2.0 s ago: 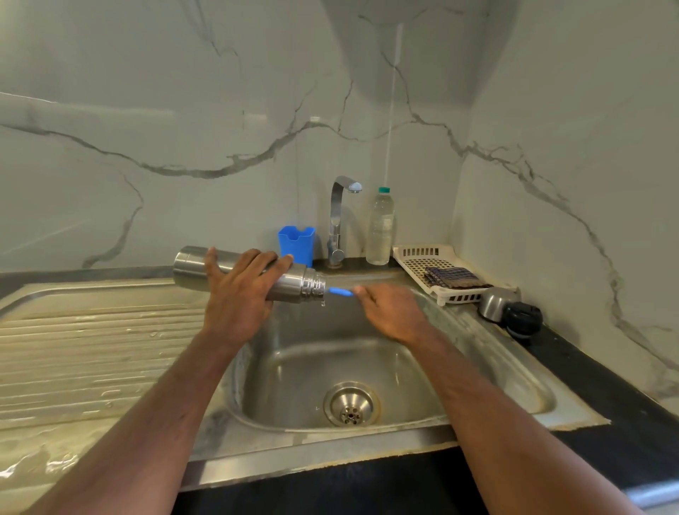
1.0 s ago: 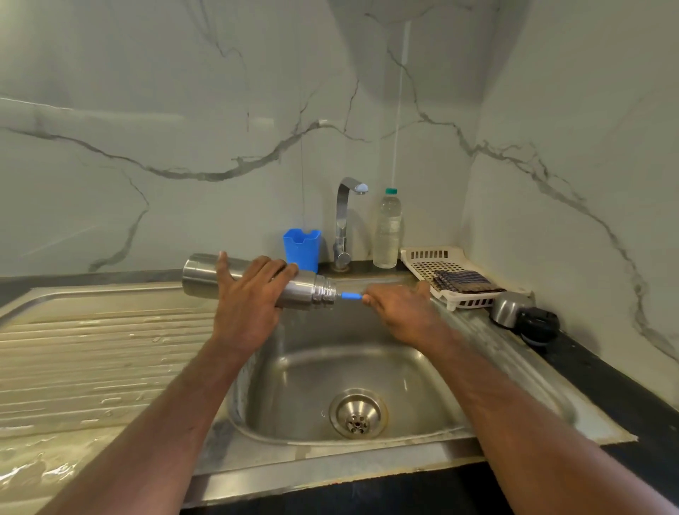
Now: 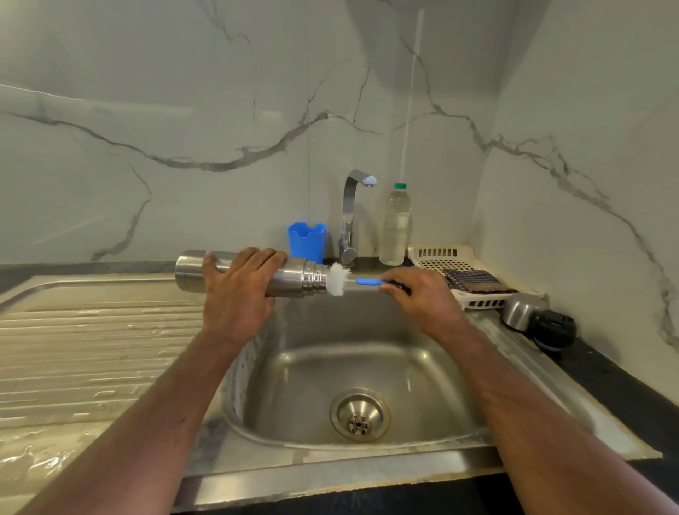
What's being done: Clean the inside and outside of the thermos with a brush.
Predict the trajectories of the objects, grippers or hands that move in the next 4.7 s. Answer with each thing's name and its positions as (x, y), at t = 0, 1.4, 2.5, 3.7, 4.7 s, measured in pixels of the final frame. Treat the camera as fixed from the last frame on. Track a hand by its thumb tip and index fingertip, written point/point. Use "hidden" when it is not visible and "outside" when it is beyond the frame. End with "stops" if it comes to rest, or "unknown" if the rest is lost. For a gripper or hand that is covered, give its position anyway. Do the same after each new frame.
stainless steel thermos: (251, 274) (249, 275) (247, 267) (255, 228) (252, 248)
blue and white bottle brush: (343, 280) (341, 274) (332, 292) (334, 282) (341, 282)
left hand: (269, 298)/(278, 256) (268, 298)/(276, 256) (258, 296)/(277, 258) (259, 261)/(204, 237) (272, 247)/(256, 250)
right hand: (383, 283)/(380, 278) (390, 277)/(388, 265) (354, 301)/(358, 312) (352, 297)/(360, 314) (358, 287)/(357, 292)

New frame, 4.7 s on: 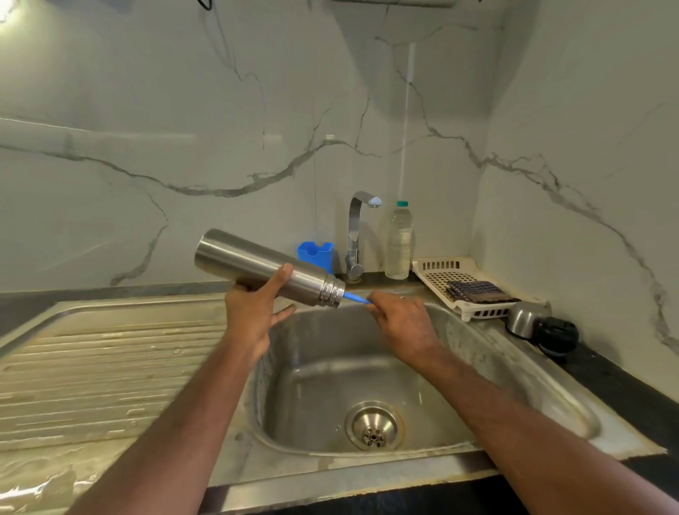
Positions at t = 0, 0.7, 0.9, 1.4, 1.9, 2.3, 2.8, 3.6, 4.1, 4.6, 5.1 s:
stainless steel thermos: (268, 269) (292, 288) (298, 291) (278, 286) (277, 290) (277, 288) (278, 290) (270, 292) (264, 284) (278, 290) (289, 282)
blue and white bottle brush: (352, 297) (377, 290) (379, 294) (367, 286) (360, 314) (361, 283) (357, 280) (355, 288) (359, 279) (365, 285) (385, 304)
left hand: (288, 267)/(272, 270) (276, 309)/(291, 268) (282, 316)/(301, 275) (267, 309)/(281, 267) (264, 306)/(285, 271) (273, 312)/(279, 267) (275, 317)/(280, 270) (264, 318)/(275, 275) (256, 309)/(267, 265) (267, 313)/(281, 271) (274, 289)/(294, 264)
right hand: (368, 302)/(367, 307) (411, 291)/(406, 295) (397, 291)/(392, 292) (408, 284)/(407, 285) (377, 315)/(387, 335) (388, 283)/(391, 284) (389, 276)/(394, 279) (389, 295)/(389, 291) (415, 275)/(415, 276) (409, 281)/(406, 285) (428, 312)/(439, 324)

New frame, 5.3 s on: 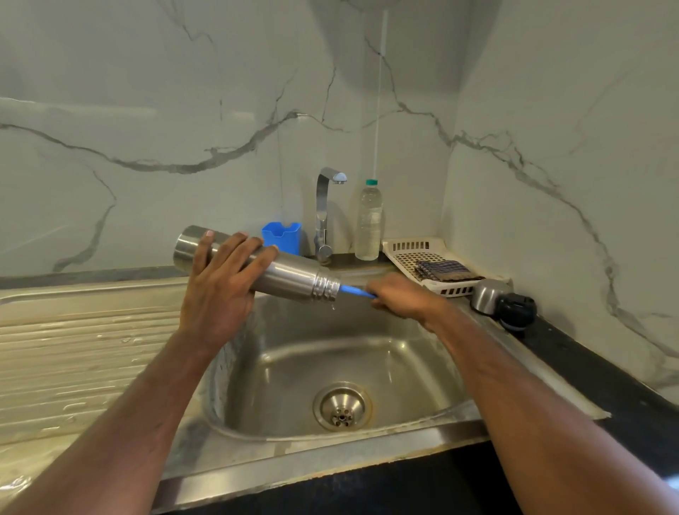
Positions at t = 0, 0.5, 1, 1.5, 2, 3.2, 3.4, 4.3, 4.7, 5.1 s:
stainless steel thermos: (258, 268) (233, 268) (231, 273) (228, 276) (192, 276) (224, 276) (222, 282) (246, 297) (263, 292) (272, 298)
blue and white bottle brush: (350, 290) (331, 270) (325, 280) (327, 275) (333, 271) (318, 253) (307, 257) (299, 241) (311, 221) (312, 219)
left hand: (241, 275)/(263, 248) (219, 292)/(237, 249) (220, 297)/(240, 256) (217, 302)/(231, 257) (187, 305)/(196, 258) (234, 303)/(222, 262) (238, 305)/(222, 264) (273, 304)/(241, 293) (287, 294)/(268, 289) (300, 297)/(283, 294)
right hand: (370, 293)/(372, 305) (380, 271)/(372, 274) (366, 284)/(363, 283) (373, 273)/(371, 278) (395, 273)/(392, 275) (367, 288)/(363, 304) (355, 290)/(353, 304) (345, 282)/(347, 295) (350, 272)/(348, 282) (351, 272)/(349, 283)

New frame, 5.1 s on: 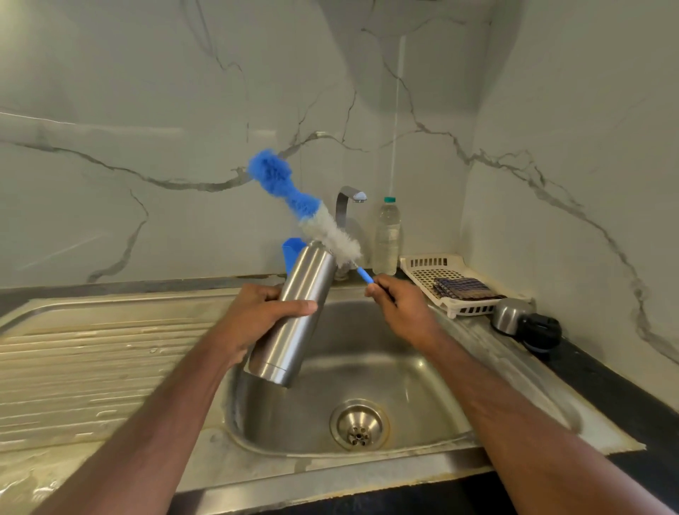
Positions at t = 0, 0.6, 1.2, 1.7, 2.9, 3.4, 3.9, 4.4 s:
stainless steel thermos: (294, 313) (232, 284) (239, 267) (245, 298) (269, 364) (259, 352) (273, 358) (261, 346)
blue and white bottle brush: (332, 237) (332, 270) (331, 261) (346, 276) (359, 325) (361, 331) (369, 321) (360, 329)
left hand: (321, 313)/(304, 310) (237, 304)/(234, 263) (260, 276)/(235, 259) (259, 288)/(254, 300) (286, 338)/(277, 350) (273, 327)/(262, 340) (288, 338)/(276, 353) (276, 324)/(265, 345)
right hand: (370, 289)/(368, 299) (382, 302)/(384, 315) (378, 298)/(373, 312) (393, 310)/(389, 322) (417, 363)/(428, 386) (425, 367)/(432, 390) (427, 355)/(428, 374) (421, 368)/(434, 396)

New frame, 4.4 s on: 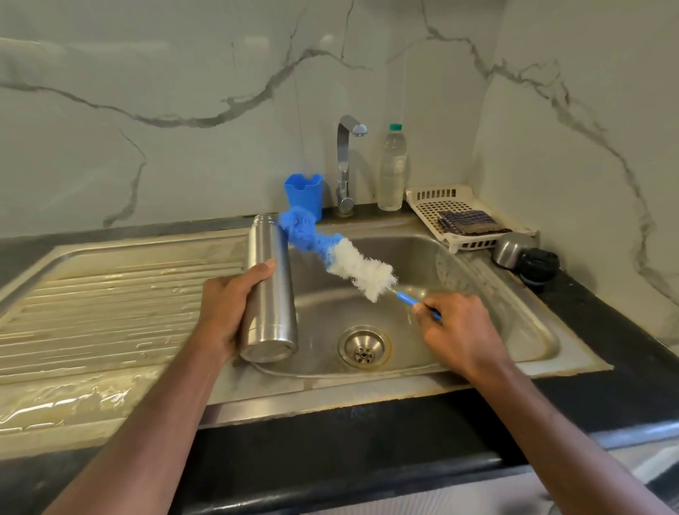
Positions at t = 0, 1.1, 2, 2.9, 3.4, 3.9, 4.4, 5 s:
stainless steel thermos: (268, 288) (294, 285) (293, 280) (290, 246) (269, 239) (287, 246) (299, 247) (260, 237)
blue and white bottle brush: (360, 270) (360, 250) (360, 239) (329, 234) (329, 255) (308, 235) (314, 213) (326, 250)
left hand: (280, 269)/(272, 287) (307, 271)/(296, 290) (302, 268)/(299, 282) (281, 234)/(292, 235) (257, 228)/(270, 226) (277, 232)/(290, 231) (293, 235)/(297, 234) (253, 228)/(263, 226)
right hand: (416, 304)/(426, 328) (408, 291)/(417, 319) (407, 286)/(416, 317) (367, 280)/(370, 299) (373, 293)/(386, 317) (351, 275)/(360, 297) (351, 262)/(358, 283) (375, 281)/(389, 304)

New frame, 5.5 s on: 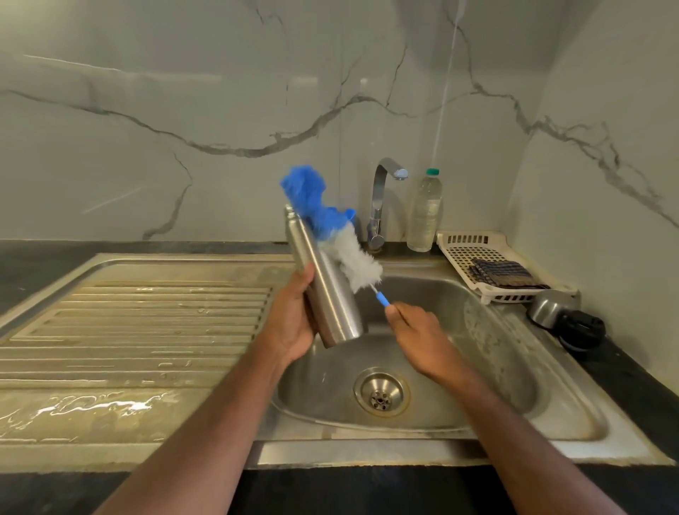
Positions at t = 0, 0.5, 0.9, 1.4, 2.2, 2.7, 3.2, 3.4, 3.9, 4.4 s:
stainless steel thermos: (321, 276) (318, 281) (321, 287) (319, 285) (305, 277) (315, 288) (311, 283) (302, 285) (291, 284) (300, 286)
blue and white bottle brush: (353, 258) (339, 260) (338, 260) (327, 245) (325, 253) (316, 246) (330, 246) (332, 294) (336, 281) (323, 277)
left hand: (315, 264)/(325, 266) (307, 270)/(318, 274) (306, 261)/(326, 267) (304, 259)/(324, 269) (302, 262)/(314, 264) (295, 266)/(317, 270) (287, 261)/(312, 269) (282, 264)/(304, 267) (274, 250)/(295, 263) (279, 261)/(301, 268)
right hand: (388, 306)/(393, 331) (371, 308)/(378, 335) (375, 304)/(379, 328) (362, 290)/(365, 313) (358, 299)/(365, 323) (348, 292)/(350, 315) (363, 290)/(367, 312) (383, 328)/(394, 351) (381, 321)/(389, 344) (363, 317)/(371, 341)

